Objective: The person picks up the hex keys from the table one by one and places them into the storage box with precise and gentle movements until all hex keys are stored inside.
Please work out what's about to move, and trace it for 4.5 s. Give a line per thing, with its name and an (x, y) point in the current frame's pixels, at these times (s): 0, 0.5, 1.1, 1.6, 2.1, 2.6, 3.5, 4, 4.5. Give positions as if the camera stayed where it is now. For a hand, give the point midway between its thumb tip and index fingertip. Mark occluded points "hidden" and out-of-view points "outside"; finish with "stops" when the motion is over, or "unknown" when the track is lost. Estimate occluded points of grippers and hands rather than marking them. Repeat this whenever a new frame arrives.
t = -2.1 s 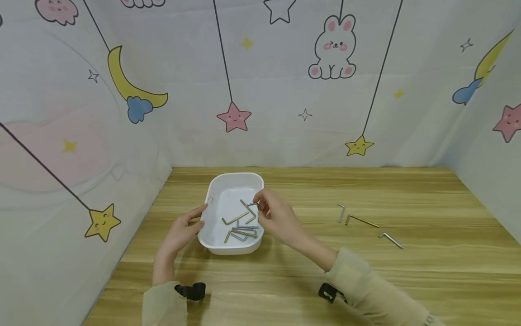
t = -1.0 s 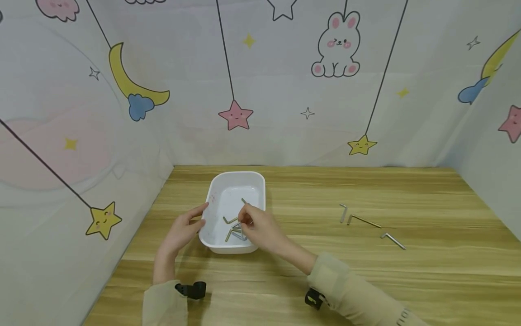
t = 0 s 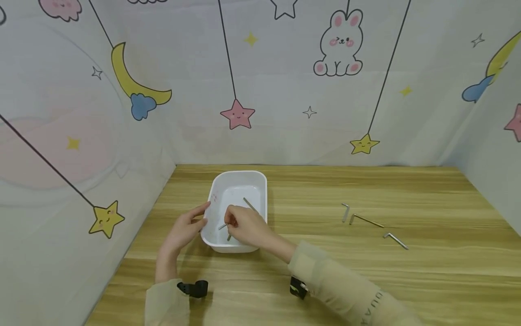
right hand: (225, 224) (223, 221) (227, 221) (234, 221) (241, 225) (251, 226) (271, 228) (282, 229) (289, 230)

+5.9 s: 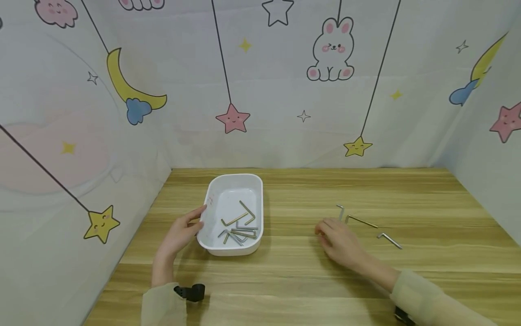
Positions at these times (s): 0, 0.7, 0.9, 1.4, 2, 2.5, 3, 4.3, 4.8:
right hand: (312, 234) (329, 237) (334, 238) (347, 239) (362, 238) (370, 234) (375, 233) stops

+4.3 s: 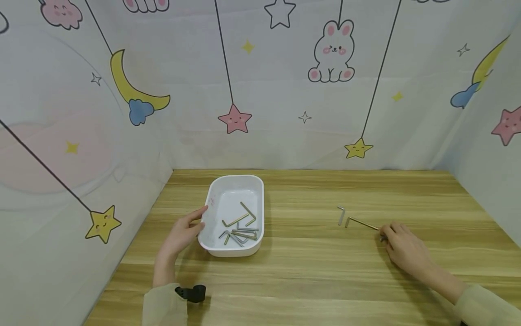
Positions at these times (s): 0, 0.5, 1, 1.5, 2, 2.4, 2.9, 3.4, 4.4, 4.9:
thick silver hex key: (383, 238) (381, 237) (374, 235) (358, 232) (337, 227) (317, 223) (294, 219) (276, 211) (247, 215) (245, 221)
right hand: (378, 236) (377, 237) (367, 234) (351, 232) (332, 227) (312, 224) (289, 220) (271, 212) (243, 215) (246, 218)

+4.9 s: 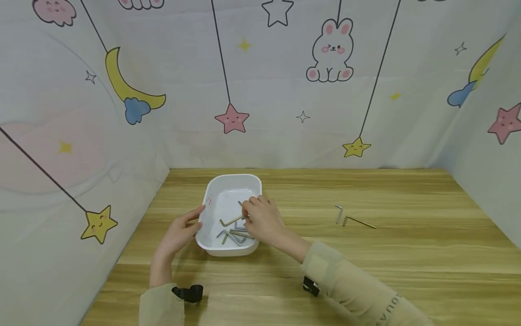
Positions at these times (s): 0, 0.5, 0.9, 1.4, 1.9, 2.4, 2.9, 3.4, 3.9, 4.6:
right hand: (244, 218) (246, 219) (245, 220) (248, 219) (257, 220) (266, 226) (276, 230) (286, 232) (296, 234) (309, 234)

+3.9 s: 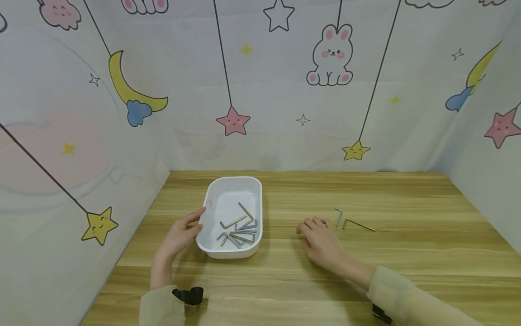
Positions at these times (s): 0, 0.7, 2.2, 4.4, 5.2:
right hand: (296, 236) (309, 236) (336, 230) (354, 223) (353, 221)

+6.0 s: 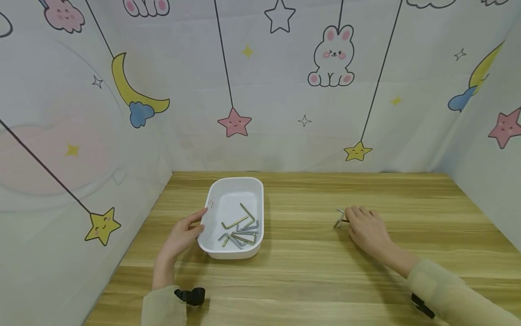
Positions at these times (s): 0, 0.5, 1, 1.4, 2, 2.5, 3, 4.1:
long brass hex key: (346, 221) (339, 222) (333, 218) (322, 216) (310, 213) (301, 212) (292, 211) (271, 212)
right hand: (346, 220) (339, 222) (332, 217) (321, 216) (310, 213) (301, 212) (292, 212) (272, 211)

